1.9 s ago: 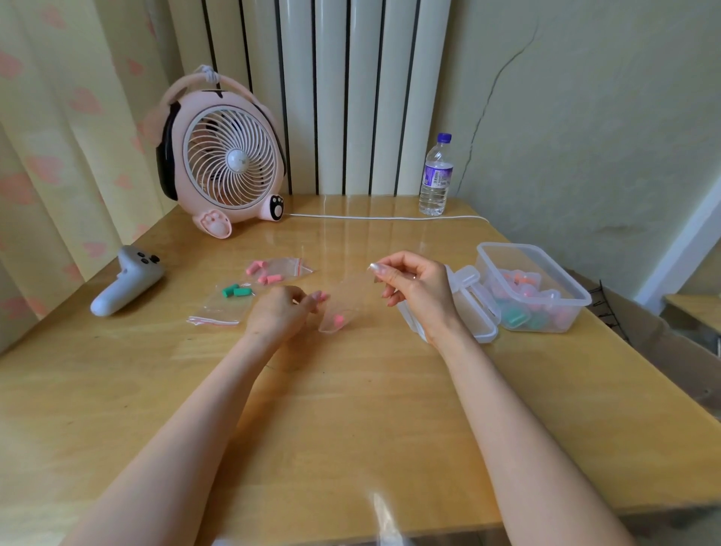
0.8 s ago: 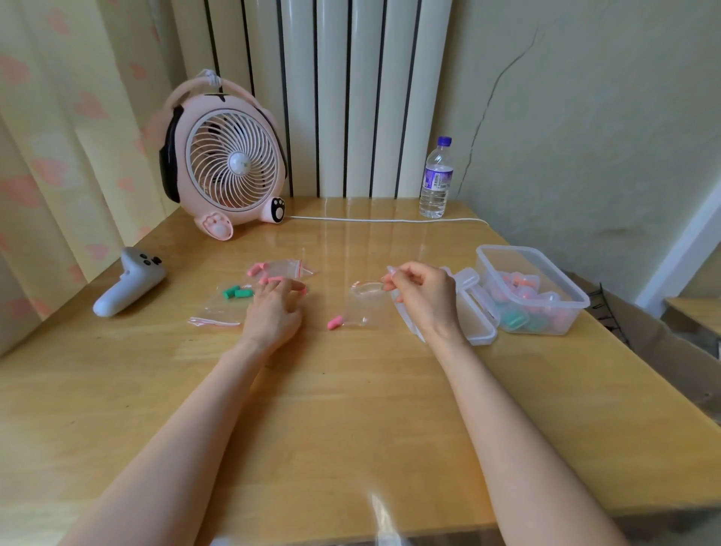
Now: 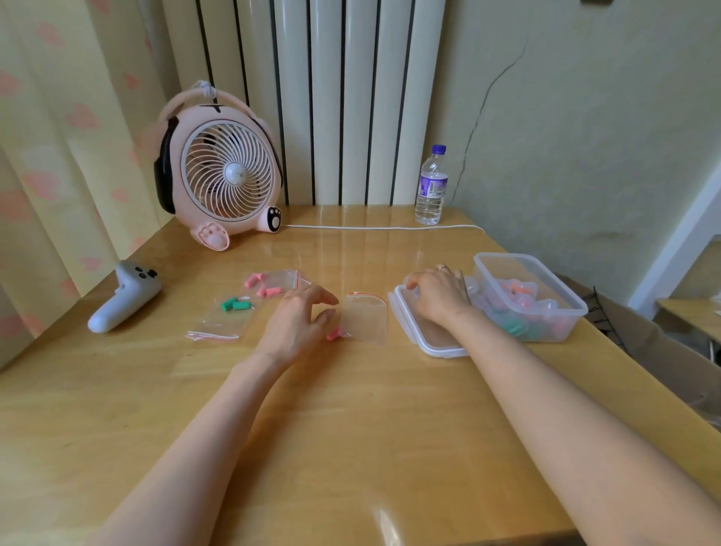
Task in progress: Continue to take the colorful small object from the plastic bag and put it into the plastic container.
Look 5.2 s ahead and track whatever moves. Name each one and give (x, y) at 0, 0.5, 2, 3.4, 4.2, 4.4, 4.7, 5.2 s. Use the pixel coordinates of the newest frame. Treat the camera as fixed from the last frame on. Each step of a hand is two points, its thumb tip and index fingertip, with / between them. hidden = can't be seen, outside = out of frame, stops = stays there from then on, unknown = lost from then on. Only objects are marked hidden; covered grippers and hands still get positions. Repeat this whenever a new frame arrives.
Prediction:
pink earplug: (333, 334) (333, 334) (333, 334) (333, 334) (291, 324) (286, 320) (287, 319) (308, 321)
small clear earplug case: hidden (417, 278) (345, 304) (298, 290) (284, 316) (281, 316) (281, 315) (303, 315)
left hand: (330, 308)/(335, 300) (344, 318)/(352, 306) (368, 322)/(351, 290) (314, 299)/(287, 278) (293, 324)/(280, 306) (285, 319)/(275, 302) (283, 319)/(274, 300) (300, 314)/(295, 300)
right hand: (423, 290)/(406, 284) (414, 286)/(414, 274) (345, 297)/(343, 290) (338, 317)/(332, 304) (286, 308)/(286, 305) (302, 288)/(308, 288) (291, 290)/(299, 293) (308, 312)/(309, 309)

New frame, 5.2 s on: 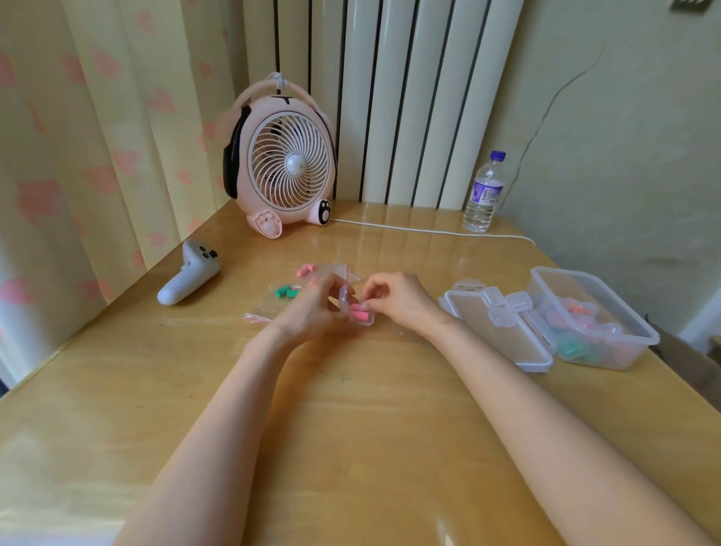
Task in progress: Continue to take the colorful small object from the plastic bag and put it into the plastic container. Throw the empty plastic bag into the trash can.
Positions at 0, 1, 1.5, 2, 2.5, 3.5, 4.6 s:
clear zip bag: (428, 312) (428, 312) (480, 324) (709, 470) outside outside hidden
pink earplug: (360, 316) (584, 302) hidden hidden hidden hidden hidden
pink earplug: (358, 307) (594, 296) hidden hidden hidden hidden hidden
small clear earplug case: (356, 311) (592, 297) hidden hidden hidden hidden hidden
left hand: (354, 309)/(350, 294) (408, 337)/(410, 318) (450, 298)/(451, 307) (598, 376)/(601, 386) outside outside (304, 322)/(286, 300)
right hand: (361, 307)/(363, 305) (600, 297)/(598, 279) (500, 333)/(493, 275) (688, 424)/(689, 417) outside outside (421, 306)/(406, 301)

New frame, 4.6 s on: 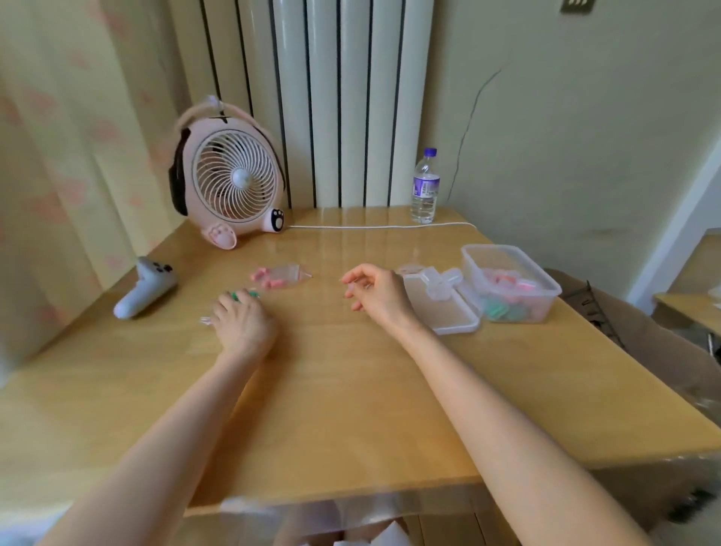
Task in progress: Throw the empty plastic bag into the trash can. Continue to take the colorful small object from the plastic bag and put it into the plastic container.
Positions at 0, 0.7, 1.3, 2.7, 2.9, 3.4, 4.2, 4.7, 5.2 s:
clear zip bag: (221, 310) (332, 306) (336, 336) (323, 352) (322, 330) (318, 316) (322, 314) (334, 297) (332, 295)
green earplug: (251, 294) (299, 321) (351, 350) (330, 375) (339, 348) (335, 309) (321, 316) (328, 338) (328, 338)
green earplug: (234, 296) (284, 323) (337, 353) (314, 368) (321, 347) (323, 317) (321, 329) (315, 341) (315, 341)
left hand: (257, 318)/(239, 301) (337, 305)/(331, 290) (330, 304)/(324, 315) (332, 299)/(328, 307) (308, 285)/(303, 299) (299, 302)/(301, 322) (302, 312)/(305, 330) (299, 301)/(301, 312) (302, 303)/(307, 293)
right hand: (358, 289)/(343, 285) (332, 315)/(330, 295) (338, 290)/(335, 284) (329, 300)/(341, 330) (328, 315)/(332, 300) (344, 310)/(338, 294) (354, 291)/(353, 271) (368, 275)/(371, 258) (386, 290)/(377, 273)

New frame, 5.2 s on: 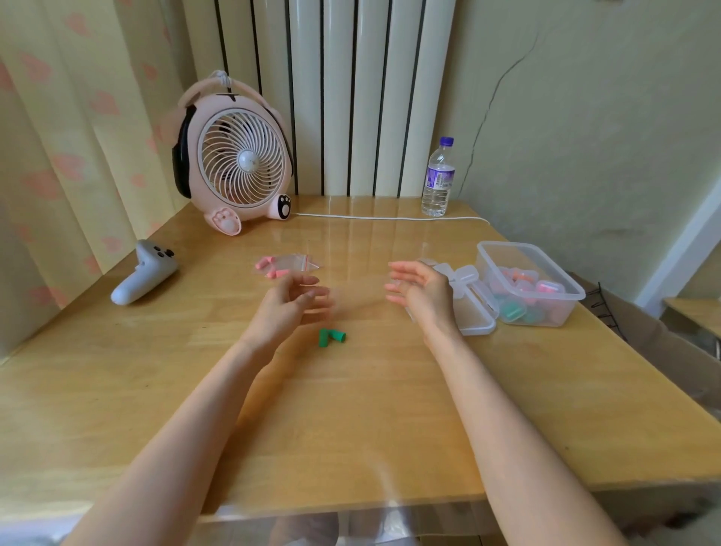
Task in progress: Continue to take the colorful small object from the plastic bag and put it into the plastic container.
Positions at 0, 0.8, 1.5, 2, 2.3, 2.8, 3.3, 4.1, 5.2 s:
green earplug: (338, 335) (338, 335) (338, 335) (338, 335) (338, 335) (338, 335) (342, 288) (328, 298) (368, 283)
green earplug: (323, 338) (323, 338) (323, 338) (323, 338) (323, 338) (323, 338) (323, 338) (344, 289) (371, 276)
small clear earplug case: (466, 275) (465, 273) (366, 267) (334, 293) (327, 292) (306, 273) (327, 296) (322, 295) (372, 276)
left hand: (310, 297)/(316, 286) (325, 306)/(341, 301) (341, 300)/(337, 285) (347, 308)/(334, 284) (340, 307)/(324, 285) (323, 282)/(291, 264) (340, 307)/(315, 280) (327, 303)/(302, 281) (334, 298)/(323, 288)
right hand: (399, 286)/(390, 268) (437, 297)/(439, 280) (363, 267)/(361, 256) (337, 292)/(336, 277) (334, 292)/(329, 279) (337, 309)/(339, 300) (347, 294)/(346, 288) (346, 297)/(346, 284) (374, 275)/(378, 258)

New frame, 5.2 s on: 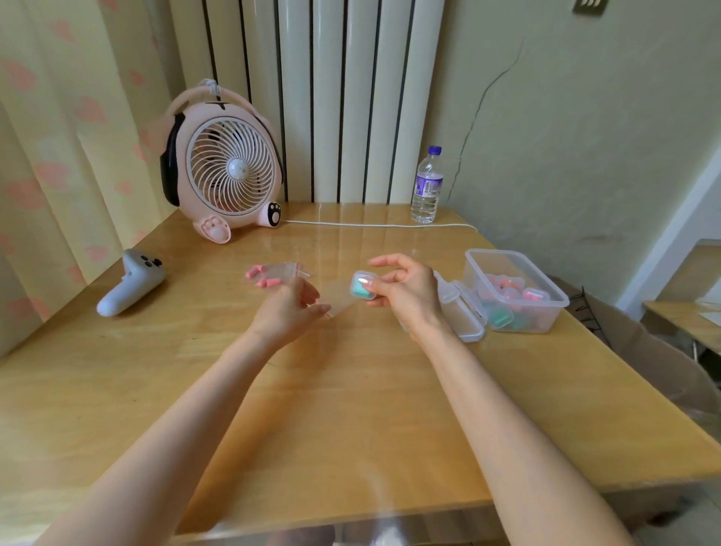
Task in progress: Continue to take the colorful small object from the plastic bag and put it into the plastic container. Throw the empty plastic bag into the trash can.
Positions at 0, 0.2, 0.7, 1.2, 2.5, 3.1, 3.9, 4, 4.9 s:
clear zip bag: (336, 298) (336, 298) (336, 298) (366, 300) outside outside hidden hidden hidden
green earplug: (359, 293) (426, 273) hidden hidden hidden hidden hidden hidden hidden
green earplug: (362, 286) (426, 266) hidden hidden hidden hidden hidden hidden hidden
small clear earplug case: (363, 286) (430, 266) (500, 276) hidden (494, 281) stops
left hand: (325, 307)/(314, 297) (334, 319)/(323, 298) (350, 299)/(329, 287) (368, 300)/(360, 302) outside outside (430, 319)/(424, 308) (395, 313)/(392, 303) (307, 282)/(299, 275)
right hand: (365, 284)/(369, 268) (429, 264)/(431, 256) (503, 269)/(501, 254) (418, 314)/(403, 288) outside outside (478, 291)/(465, 286) (437, 288)/(426, 284) (352, 305)/(348, 290)

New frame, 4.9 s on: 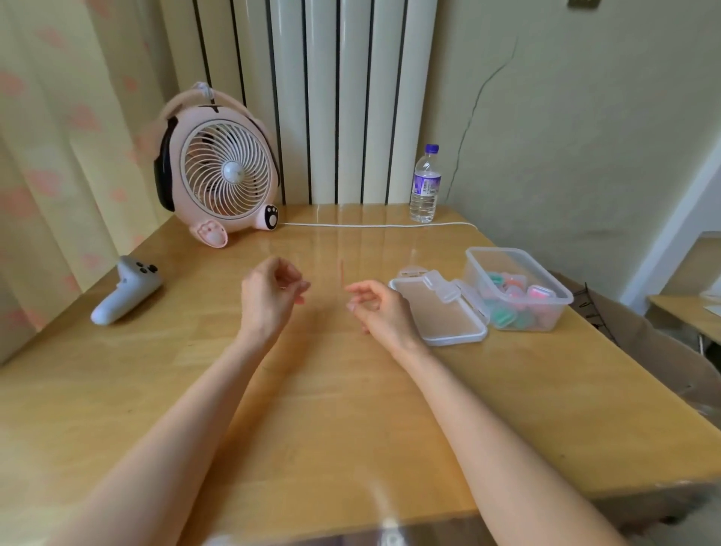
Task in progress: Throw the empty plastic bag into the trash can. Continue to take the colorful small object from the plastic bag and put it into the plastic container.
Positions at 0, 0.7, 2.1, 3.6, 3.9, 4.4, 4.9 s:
clear zip bag: (290, 281) (336, 336) (327, 347) (328, 310) (333, 301) (304, 289) (304, 289)
pink earplug: hidden (335, 350) (328, 364) (314, 330) (313, 337) stops
pink earplug: hidden (326, 340) (314, 357) (318, 322) stops
left hand: (304, 284)/(296, 278) (334, 295)/(341, 296) (343, 304)/(332, 308) (303, 311)/(304, 319) (309, 299)/(314, 312) (270, 278)/(266, 288) (290, 284)/(283, 292)
right hand: (351, 307)/(346, 292) (347, 311)/(347, 311) (335, 313)/(346, 331) (353, 295)/(360, 292) (361, 281)/(365, 280) (381, 281)/(376, 283) (411, 277)/(403, 262)

